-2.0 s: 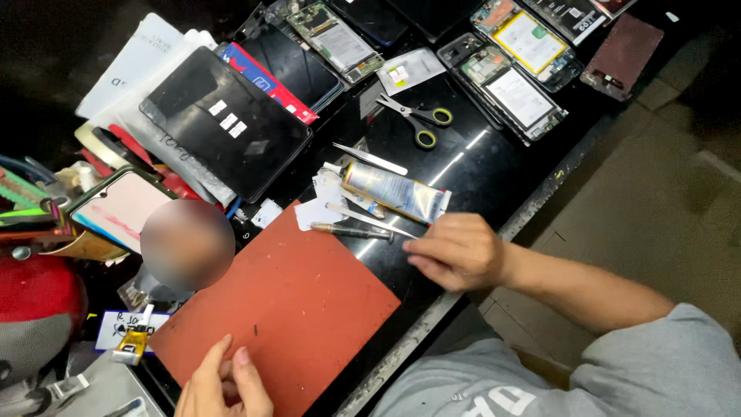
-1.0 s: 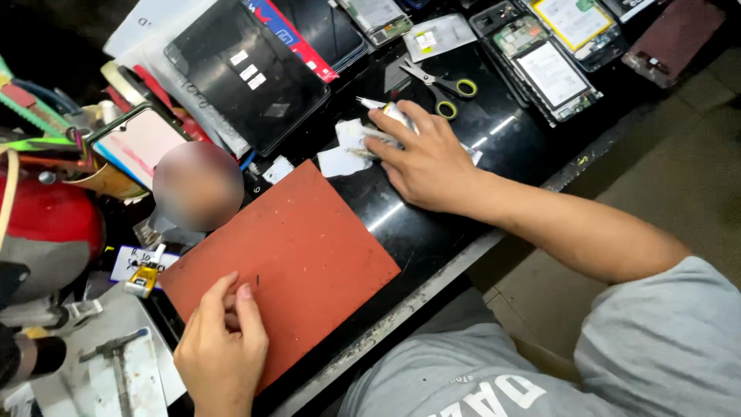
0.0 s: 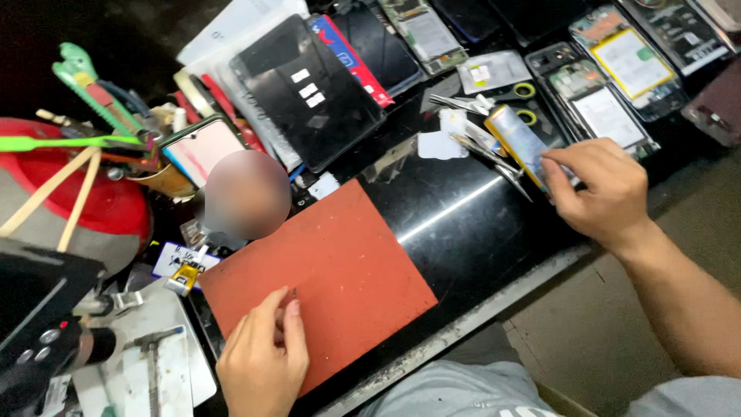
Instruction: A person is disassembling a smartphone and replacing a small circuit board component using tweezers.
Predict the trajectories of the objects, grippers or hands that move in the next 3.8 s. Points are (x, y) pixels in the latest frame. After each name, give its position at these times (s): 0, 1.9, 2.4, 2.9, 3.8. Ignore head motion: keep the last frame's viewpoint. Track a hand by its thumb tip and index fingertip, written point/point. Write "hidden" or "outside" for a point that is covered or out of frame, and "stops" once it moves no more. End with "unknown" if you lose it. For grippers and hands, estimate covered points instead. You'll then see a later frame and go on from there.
opened smartphone with yellow-edged battery: (628, 63) hidden (617, 66) (648, 52) (308, 238)
left hand: (290, 305)/(285, 291) (287, 299)/(280, 284) (281, 301)/(271, 286) (280, 299)/(272, 283) (291, 287)/(280, 257)

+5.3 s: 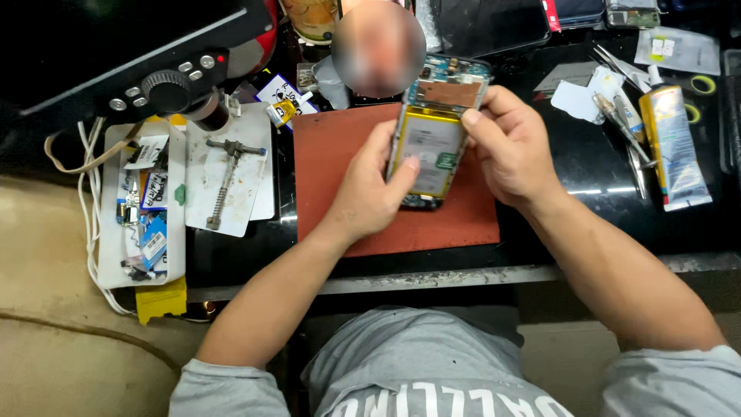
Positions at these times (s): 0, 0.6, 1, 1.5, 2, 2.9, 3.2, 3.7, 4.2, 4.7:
opened smartphone with yellow-edged battery: (435, 134) (416, 127) (439, 135) (446, 136) (410, 122) (396, 154) (416, 188) (420, 194) (421, 190) (425, 198)
left hand: (417, 157)/(419, 123) (405, 147)/(402, 112) (424, 165)/(422, 125) (426, 165)/(426, 129) (405, 153)/(378, 102) (361, 125)/(364, 118) (390, 149)/(394, 141) (399, 156)/(403, 146) (402, 156)/(405, 143) (409, 152)/(422, 140)
right hand: (468, 115)/(464, 107) (466, 109)/(483, 93) (473, 108)/(495, 129) (476, 112)/(516, 112) (409, 192)/(436, 94) (406, 197)/(419, 118) (443, 154)/(425, 143) (438, 163)/(429, 148) (440, 158)/(420, 131) (436, 164)/(416, 160)

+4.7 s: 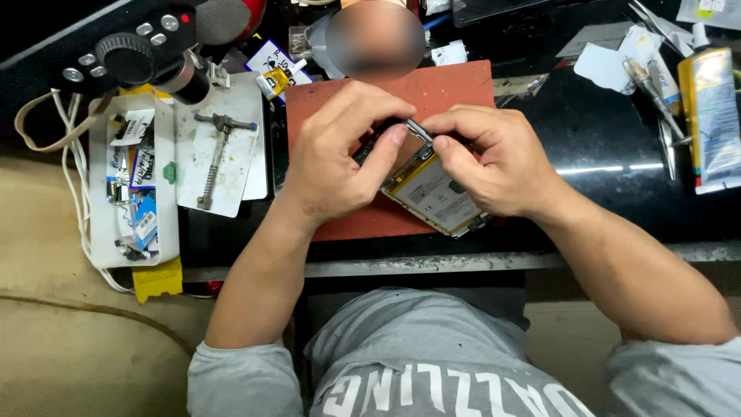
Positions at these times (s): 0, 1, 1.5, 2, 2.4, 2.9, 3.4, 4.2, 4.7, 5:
left hand: (403, 125)/(418, 111) (383, 129)/(377, 130) (386, 130)/(385, 126) (385, 128)/(391, 112) (360, 117)/(368, 109) (375, 134)/(371, 134) (373, 135)/(371, 138) stops
right hand: (435, 138)/(413, 134) (426, 137)/(414, 130) (426, 138)/(414, 131) (410, 143)/(416, 143) stops

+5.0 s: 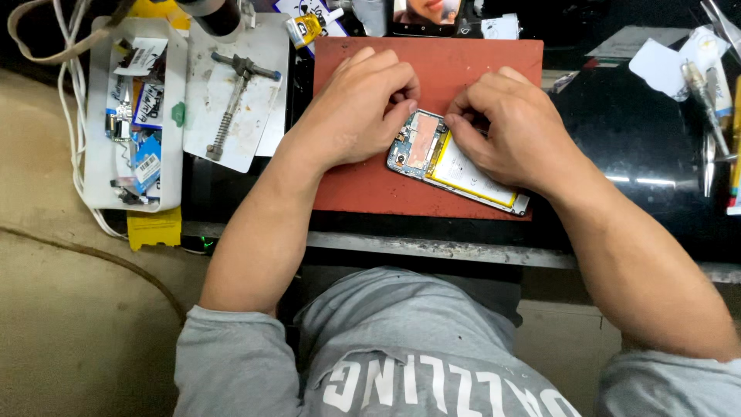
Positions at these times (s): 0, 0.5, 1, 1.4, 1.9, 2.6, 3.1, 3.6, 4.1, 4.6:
opened smartphone with yellow-edged battery: (455, 162) (454, 163) (453, 164) (452, 158) (460, 103) (539, 133) (543, 133) (553, 130) (560, 128) (574, 129)
left hand: (408, 103)/(406, 103) (408, 103)/(407, 108) (402, 116)/(411, 83) (406, 104)/(405, 106) (439, 79)/(425, 42) (544, 118)/(585, 77) (549, 116)/(581, 81) (552, 127)/(591, 86) (548, 132)/(589, 91) (550, 140)/(600, 102)
right hand: (451, 117)/(457, 117) (445, 118)/(440, 109) (463, 129)/(459, 107) (462, 218)/(469, 120) (445, 160)/(504, 72) (602, 86)/(585, 74) (605, 85)/(592, 72) (610, 92)/(601, 78) (611, 93)/(599, 85) (619, 100)/(605, 91)

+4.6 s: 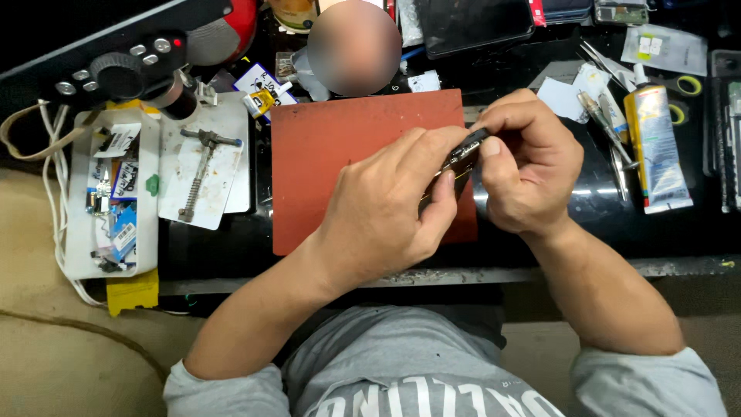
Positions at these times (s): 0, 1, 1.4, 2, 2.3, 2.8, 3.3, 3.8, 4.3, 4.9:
opened smartphone with yellow-edged battery: (461, 164) (463, 174) (460, 175) (480, 173) (397, 173) (383, 192) (398, 186) (392, 186) (386, 176) (372, 178)
long metal tweezers: (619, 174) (619, 174) (619, 174) (619, 174) (619, 174) (619, 174) (619, 174) (619, 174) (619, 174) (599, 149)
small metal screwdriver: (607, 130) (607, 130) (607, 130) (607, 130) (607, 130) (607, 130) (607, 130) hidden hidden (534, 121)
left hand: (442, 175)/(467, 143) (444, 188)/(468, 150) (439, 189)/(464, 153) (447, 194)/(474, 157) (383, 162)/(386, 129) (349, 158)/(366, 141) (360, 150)/(366, 152) (348, 152)/(348, 149) (344, 140)/(344, 139) (325, 143)/(332, 147)
right hand: (489, 139)/(484, 132) (490, 149)/(480, 142) (485, 154)/(479, 147) (493, 160)/(490, 155) (429, 160)/(403, 139) (409, 189)/(396, 172) (416, 183)/(408, 163) (551, 64)/(563, 69) (608, 122)/(632, 123) (590, 156)/(610, 133)

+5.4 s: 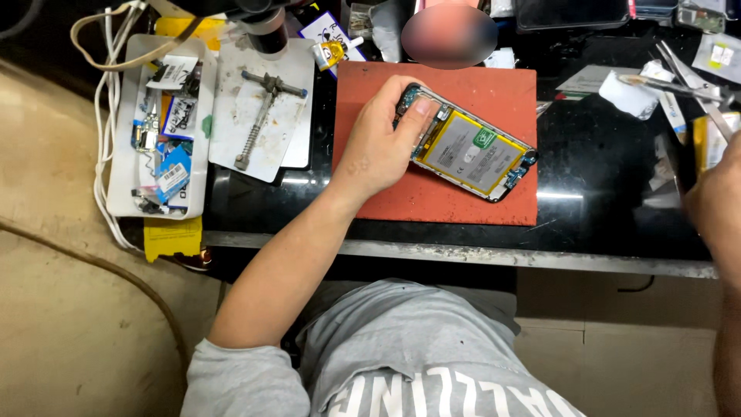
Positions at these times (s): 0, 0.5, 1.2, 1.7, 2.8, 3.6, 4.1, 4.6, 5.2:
long metal tweezers: hidden hidden (570, 75) (560, 81) (546, 113) (574, 95) (570, 97) (574, 95) (651, 49)
left hand: (425, 99)/(426, 107) (432, 101)/(434, 109) (437, 103)/(442, 104) (439, 105)/(445, 104) (436, 101)/(442, 106) (439, 100)/(442, 106) (438, 101)/(444, 105) (448, 105)/(444, 104) (454, 109)/(442, 108)
right hand: (705, 177)/(732, 141) (671, 95)/(669, 94) (490, 96)/(513, 84) (483, 98)/(504, 87) (476, 111)/(492, 109) (499, 106)/(519, 99) (497, 107)/(514, 103) (497, 106)/(514, 103) (570, 77)/(555, 85)

